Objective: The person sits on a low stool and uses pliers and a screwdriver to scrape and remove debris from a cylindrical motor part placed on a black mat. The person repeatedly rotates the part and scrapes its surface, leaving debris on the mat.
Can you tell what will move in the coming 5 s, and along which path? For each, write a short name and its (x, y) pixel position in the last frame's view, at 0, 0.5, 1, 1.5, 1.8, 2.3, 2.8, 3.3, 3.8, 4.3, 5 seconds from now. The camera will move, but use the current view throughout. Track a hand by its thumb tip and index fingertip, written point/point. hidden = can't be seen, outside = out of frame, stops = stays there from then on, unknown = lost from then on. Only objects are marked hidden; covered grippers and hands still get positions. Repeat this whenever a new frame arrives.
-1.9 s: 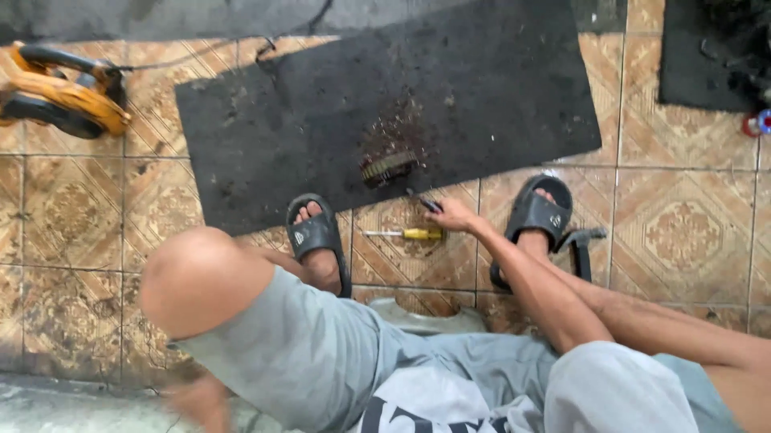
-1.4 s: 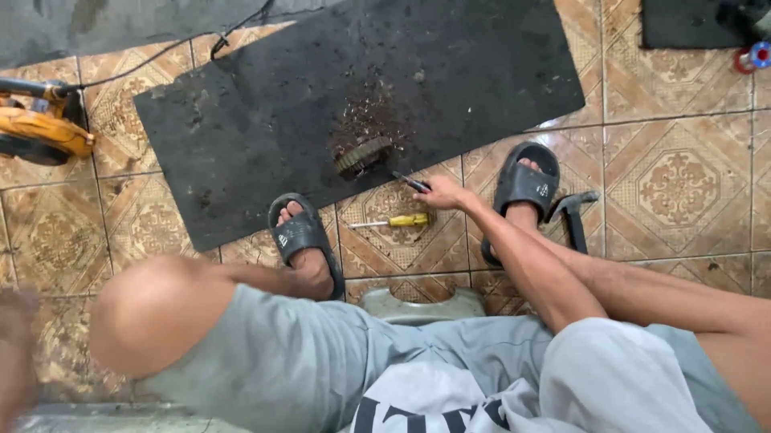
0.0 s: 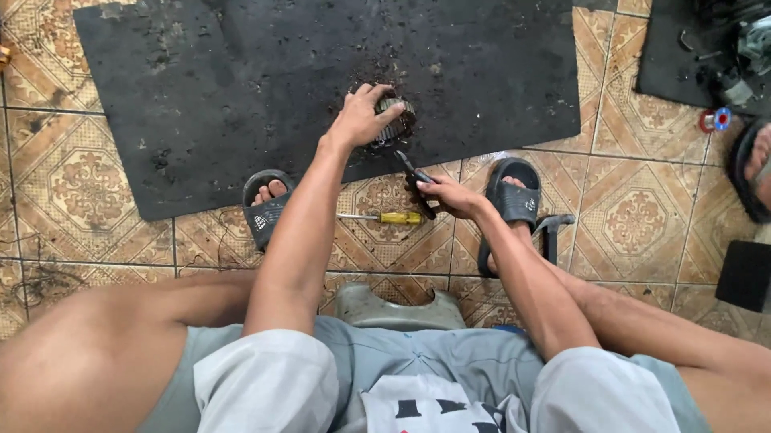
cylindrical metal motor stator: (390, 120) (392, 123) (390, 127) (389, 124) (385, 124) (376, 124) (372, 125) (371, 125) (397, 115) (414, 109) (423, 101)
dark-handled pliers: (416, 180) (413, 178) (398, 177) (394, 178) (394, 178) (395, 173) (385, 177) (384, 175) (402, 168) (422, 169) (425, 166)
left hand: (401, 108)/(390, 92) (400, 106)/(394, 88) (395, 112)/(395, 101) (387, 107)/(386, 96) (384, 102)/(385, 98) (364, 96)/(366, 93) (353, 102)/(362, 98) (353, 104)/(356, 101) (399, 88)/(394, 85) (420, 110)/(415, 93) (440, 91)/(432, 82)
right hand: (416, 186)/(418, 189) (412, 179)/(409, 187) (400, 175)/(398, 186) (396, 172)/(397, 186) (394, 172)/(397, 187) (391, 175)/(405, 190) (382, 177)/(383, 192) (379, 176)/(386, 189) (403, 170)/(402, 181) (420, 167)/(419, 176) (426, 164)/(422, 174)

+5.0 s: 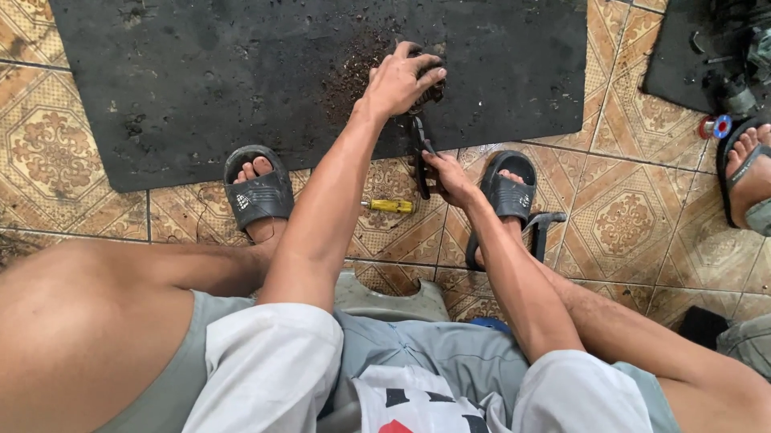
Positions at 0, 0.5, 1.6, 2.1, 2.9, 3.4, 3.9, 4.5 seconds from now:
cylindrical metal motor stator: (424, 82) (437, 77) (358, 85) (360, 87) (394, 106) (397, 111) (388, 117) (389, 116)
dark-handled pliers: (422, 152) (421, 154) (428, 150) (429, 151) (408, 168) (395, 169) (389, 168) (376, 173)
left hand: (444, 73)/(436, 61) (462, 72)/(448, 60) (338, 63)/(353, 50) (383, 77)/(367, 66) (393, 76)/(388, 91) (406, 88)/(389, 97) (392, 89)/(383, 85) (389, 90)/(382, 84)
right hand: (423, 150)/(417, 160) (423, 152)/(417, 160) (426, 152)/(424, 163) (424, 152)/(425, 165) (409, 170)/(410, 180) (395, 171)/(395, 183) (385, 172)/(393, 187) (381, 157)/(371, 172)

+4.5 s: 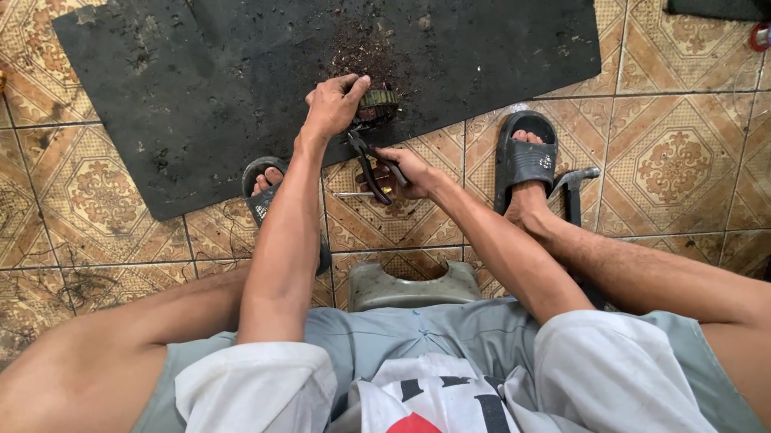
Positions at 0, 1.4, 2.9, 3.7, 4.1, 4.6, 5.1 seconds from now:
cylindrical metal motor stator: (373, 106) (340, 111) (375, 89) (369, 82) (363, 87) (383, 87) (380, 78)
dark-handled pliers: (372, 165) (372, 169) (391, 143) (393, 143) (393, 146) (395, 150) (389, 146)
left hand: (365, 80)/(362, 75) (322, 96)/(339, 82) (387, 65)/(364, 79) (368, 51)/(362, 43) (355, 54)/(357, 75) (397, 52)/(368, 59) (394, 74)/(382, 60)
right hand: (374, 148)/(367, 165) (371, 161)/(366, 183) (394, 139)/(388, 154) (394, 138)/(391, 153) (389, 146)/(391, 158) stops

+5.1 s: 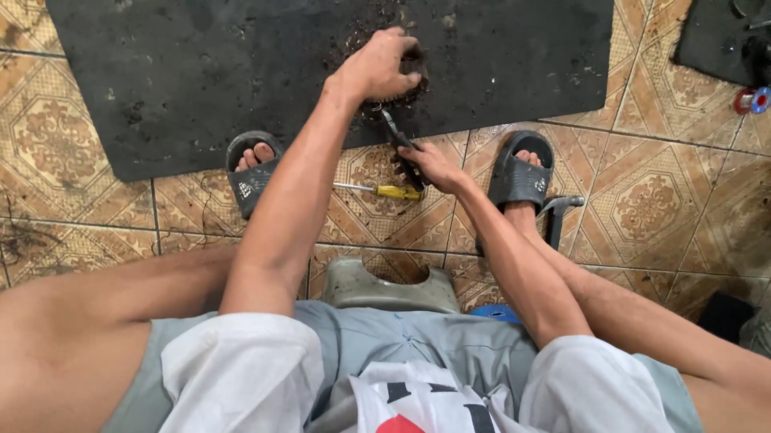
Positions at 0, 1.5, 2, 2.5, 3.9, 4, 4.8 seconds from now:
cylindrical metal motor stator: (407, 72) (394, 86) (392, 89) (401, 80) (396, 76) (397, 78) (406, 81)
dark-handled pliers: (402, 144) (395, 147) (395, 150) (404, 126) (401, 116) (400, 115) (413, 140)
left hand: (424, 71)/(412, 54) (415, 73)/(385, 48) (411, 80)/(383, 54) (421, 68)/(394, 44) (398, 57)/(370, 45) (398, 57)/(370, 45) (421, 62)/(405, 45)
right hand: (399, 148)/(404, 158) (402, 143)/(391, 154) (401, 138)/(389, 153) (419, 148)/(425, 144) (422, 136)/(420, 123) (414, 138)/(417, 122) (405, 138)/(413, 148)

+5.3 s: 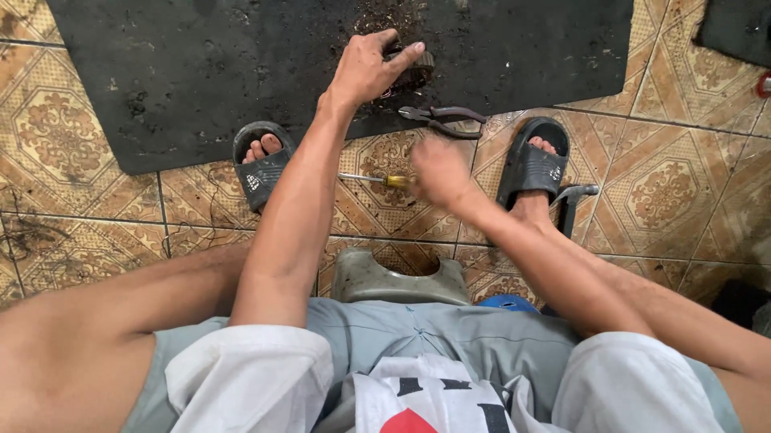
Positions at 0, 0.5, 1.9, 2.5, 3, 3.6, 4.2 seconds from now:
yellow-handled screwdriver: (385, 179) (437, 128) (424, 120) (418, 116) (428, 117) (422, 113) (426, 122)
left hand: (419, 50)/(392, 30) (418, 52)/(397, 30) (406, 32)/(378, 61) (409, 37)/(380, 67) (410, 41)/(387, 56) (409, 32)/(379, 61) (410, 37)/(387, 36)
right hand: (414, 171)/(421, 150) (443, 148)/(455, 153) (425, 132)/(442, 141) (419, 130)/(429, 143) (426, 137)/(438, 138) (425, 133)/(433, 140) (419, 135)/(422, 149)

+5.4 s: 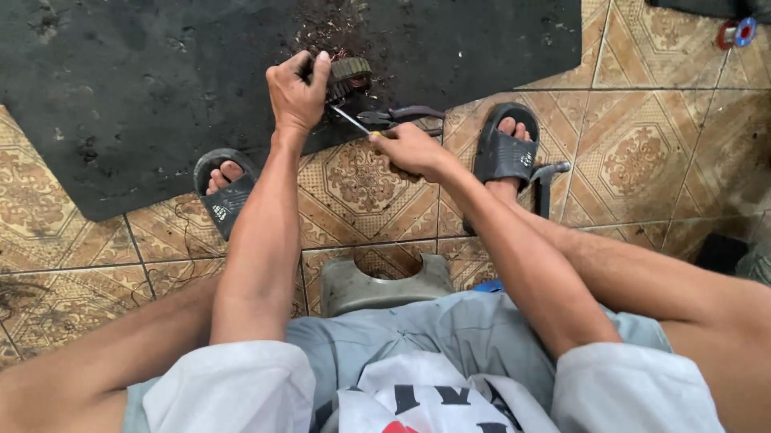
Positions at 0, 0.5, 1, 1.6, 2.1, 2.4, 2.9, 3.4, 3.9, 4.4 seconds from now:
cylindrical metal motor stator: (345, 78) (346, 73) (347, 71) (356, 67) (353, 72) (351, 67) (354, 69) (349, 73) (342, 63) (336, 70)
left hand: (329, 58)/(308, 87) (324, 42)/(318, 75) (327, 42)/(306, 76) (346, 50)/(321, 76) (343, 49)/(321, 77) (336, 46)/(313, 77) (340, 49)/(318, 81) (332, 46)/(310, 78) (324, 41)/(306, 74) (317, 46)/(307, 78)

